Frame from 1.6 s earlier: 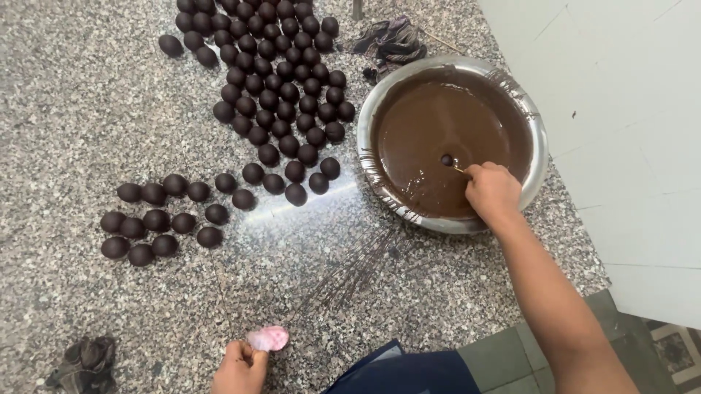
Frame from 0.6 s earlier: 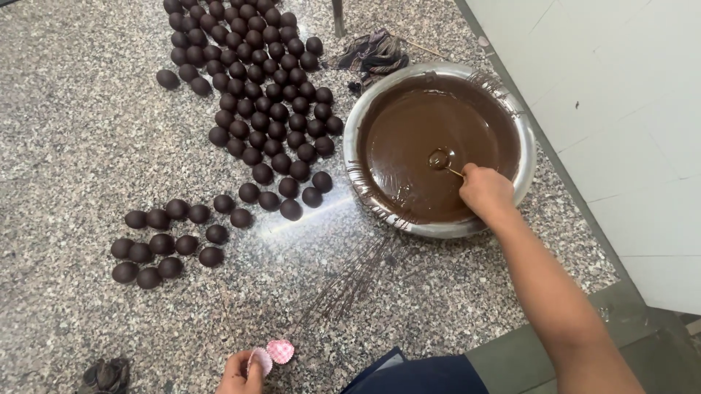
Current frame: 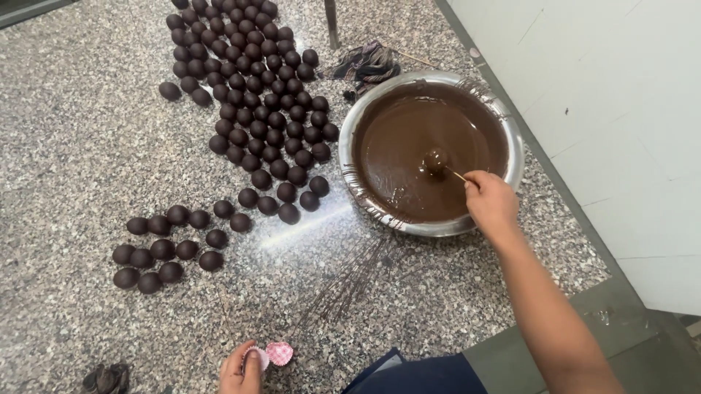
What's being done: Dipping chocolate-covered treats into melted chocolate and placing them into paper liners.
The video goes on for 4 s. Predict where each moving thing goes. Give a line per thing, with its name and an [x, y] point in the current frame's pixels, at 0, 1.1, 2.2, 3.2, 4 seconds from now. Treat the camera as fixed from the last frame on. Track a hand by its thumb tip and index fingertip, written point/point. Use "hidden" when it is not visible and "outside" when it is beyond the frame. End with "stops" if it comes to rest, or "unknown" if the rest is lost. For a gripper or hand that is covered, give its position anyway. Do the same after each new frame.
thin wooden skewer: [458, 175] [465, 185] [449, 209] [445, 215] [442, 213]
round chocolate treat: [435, 161] [442, 164] [426, 192] [422, 199] [419, 199]
pink checked paper liner: [256, 359] [280, 344] [301, 350] [306, 349] [308, 347]
left hand: [253, 355]/[250, 343] [276, 338]/[277, 324] [298, 344]/[300, 330] [304, 342]/[306, 328] [304, 342]/[309, 328]
right hand: [468, 181]/[466, 175] [477, 199]/[476, 189] [462, 223]/[460, 214] [459, 228]/[456, 219] [456, 227]/[452, 219]

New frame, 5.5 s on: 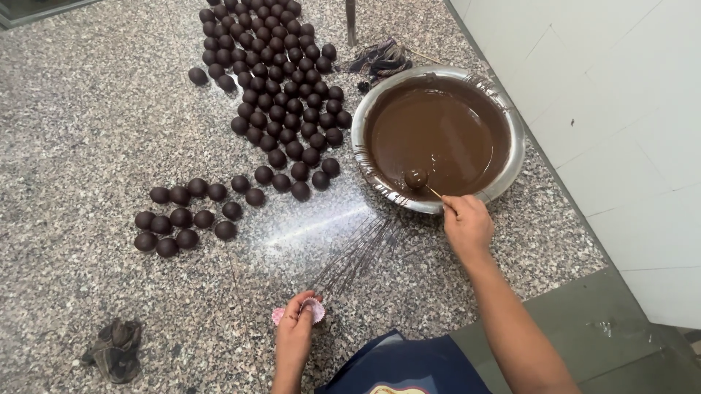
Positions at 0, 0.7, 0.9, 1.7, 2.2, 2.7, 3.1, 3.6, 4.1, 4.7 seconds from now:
thin wooden skewer: [437, 194] [434, 194] [430, 196] [372, 273] [370, 273] [370, 272] [370, 275] [370, 271] [368, 273] [369, 276]
round chocolate treat: [415, 178] [412, 179] [408, 182] [340, 267] [341, 269] [339, 269] [340, 271] [338, 265] [336, 271] [336, 275]
pink checked paper liner: [312, 310] [325, 305] [332, 299] hidden hidden hidden hidden [340, 267] [342, 272] [346, 277]
left hand: [308, 307]/[313, 293] [323, 299]/[329, 286] [329, 293]/[337, 282] [321, 253]/[353, 250] [313, 257]/[349, 249] [330, 258]/[345, 249] [332, 260]/[345, 250] [315, 261]/[341, 250] [312, 263]/[347, 253] [311, 269]/[345, 259]
right hand: [446, 206]/[445, 198] [444, 206]/[442, 199] [442, 207]/[439, 201] [390, 280]/[382, 273] [388, 282]/[381, 274] [388, 283]/[382, 276] [388, 284]/[384, 277] [388, 279]/[382, 271] [383, 280]/[379, 273] [383, 283]/[378, 277]

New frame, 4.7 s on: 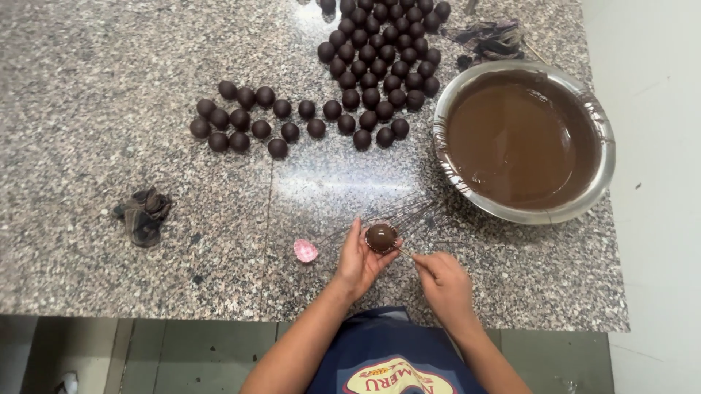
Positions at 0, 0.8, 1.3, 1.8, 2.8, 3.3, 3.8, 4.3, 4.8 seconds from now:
thin wooden skewer: [407, 253] [352, 245] [259, 195] outside outside outside outside [52, 160] [209, 190]
round chocolate treat: [380, 236] [345, 221] [271, 173] [44, 137] [1, 158] [3, 165] [6, 166] [6, 166] hidden
pink checked paper liner: [381, 243] hidden hidden hidden outside [1, 166] [4, 167] [4, 167] hidden
dark crumpled rag: [143, 216] [143, 216] [184, 170] [213, 220] stops
left hand: [353, 220]/[386, 227] [113, 231]/[117, 224] [134, 194]/[120, 177] [7, 202]/[20, 190] outside outside outside outside [135, 175]/[138, 155]
right hand: [418, 265]/[416, 258] [364, 261]/[364, 250] [267, 210]/[264, 200] outside outside outside outside [62, 174]/[75, 172] [201, 218]/[210, 213]

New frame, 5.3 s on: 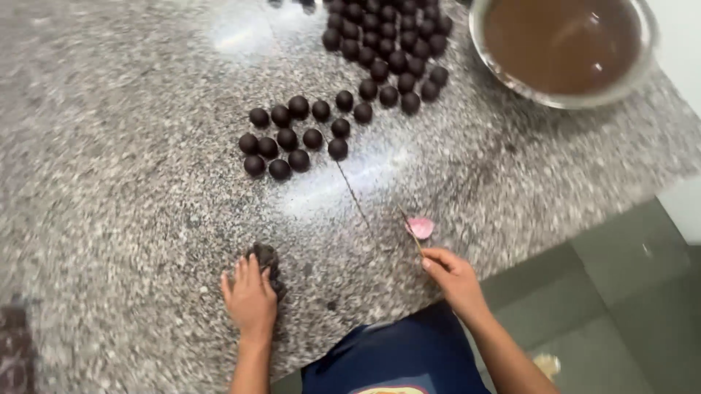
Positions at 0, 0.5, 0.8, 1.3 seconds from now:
thin wooden skewer: [412, 232] [413, 190] [387, 163] [363, 142]
dark crumpled rag: [264, 271] [266, 291] [277, 291] [277, 291]
left hand: [267, 267]/[252, 253] [314, 247]/[298, 237] [350, 183]/[332, 168] [342, 167]/[320, 158]
right hand: [425, 259]/[421, 249] [435, 208]/[424, 200] [413, 173]/[404, 165] [392, 138]/[379, 135]

